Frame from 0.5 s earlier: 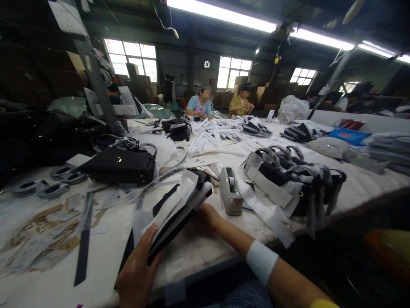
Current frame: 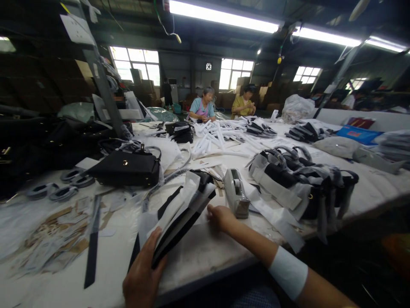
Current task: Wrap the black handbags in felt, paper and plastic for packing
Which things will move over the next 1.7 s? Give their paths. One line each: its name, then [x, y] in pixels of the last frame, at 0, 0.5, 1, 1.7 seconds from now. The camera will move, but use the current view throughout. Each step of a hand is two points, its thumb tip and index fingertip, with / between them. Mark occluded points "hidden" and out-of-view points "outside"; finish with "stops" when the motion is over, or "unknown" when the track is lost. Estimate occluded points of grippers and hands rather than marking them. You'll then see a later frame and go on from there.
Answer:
translucent white paper strip: [189, 252] [184, 264] [177, 278] [193, 288]

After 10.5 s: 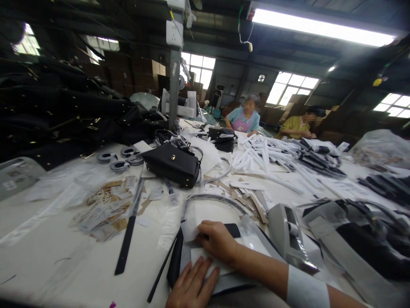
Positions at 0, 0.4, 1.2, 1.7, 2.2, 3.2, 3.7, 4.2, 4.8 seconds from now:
translucent white paper strip: [190, 231] [197, 249] [205, 272] [210, 289] outside outside outside [209, 284] [204, 270]
left hand: [204, 289]/[217, 271] [204, 290]/[215, 274] [193, 294]/[209, 279] [195, 292]/[207, 274] [199, 294]/[209, 279] [196, 292]/[211, 276] [203, 304]/[213, 286] [193, 306]/[205, 289] [196, 307]/[205, 273]
right hand: [201, 238]/[201, 240] [211, 259]/[195, 257] [214, 276]/[205, 274] [217, 306]/[208, 296] outside outside outside [219, 274]/[209, 277] [206, 265]/[211, 265]

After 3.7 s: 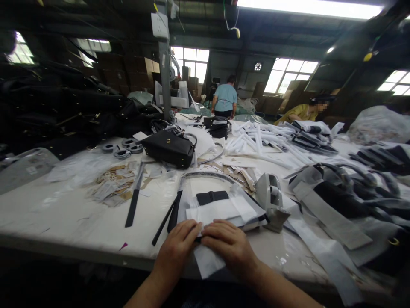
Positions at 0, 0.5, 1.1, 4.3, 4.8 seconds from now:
translucent white paper strip: [206, 255] [198, 222] [195, 216] stops
piece of clear tape: hidden hidden hidden [281, 226] [226, 210]
left hand: [194, 236]/[202, 225] [185, 236]/[195, 227] [188, 239]/[195, 216] [199, 236]/[200, 219] [201, 236]/[200, 218]
right hand: [212, 242]/[203, 241] [207, 220]/[199, 223] [198, 216]/[202, 216] [285, 226]/[285, 232] [230, 217]/[230, 218]

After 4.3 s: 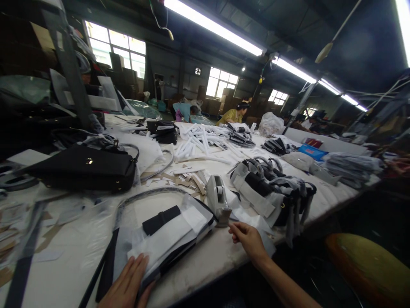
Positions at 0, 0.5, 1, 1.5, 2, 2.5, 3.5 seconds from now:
piece of clear tape: [226, 225] [173, 240] [132, 253] [132, 253] [136, 251] stops
right hand: [229, 223]/[230, 227] [180, 243]/[180, 243] [143, 248]/[145, 248] [146, 247]/[149, 239] [137, 248]/[142, 229] [138, 226]/[140, 221] [144, 250]/[130, 228]

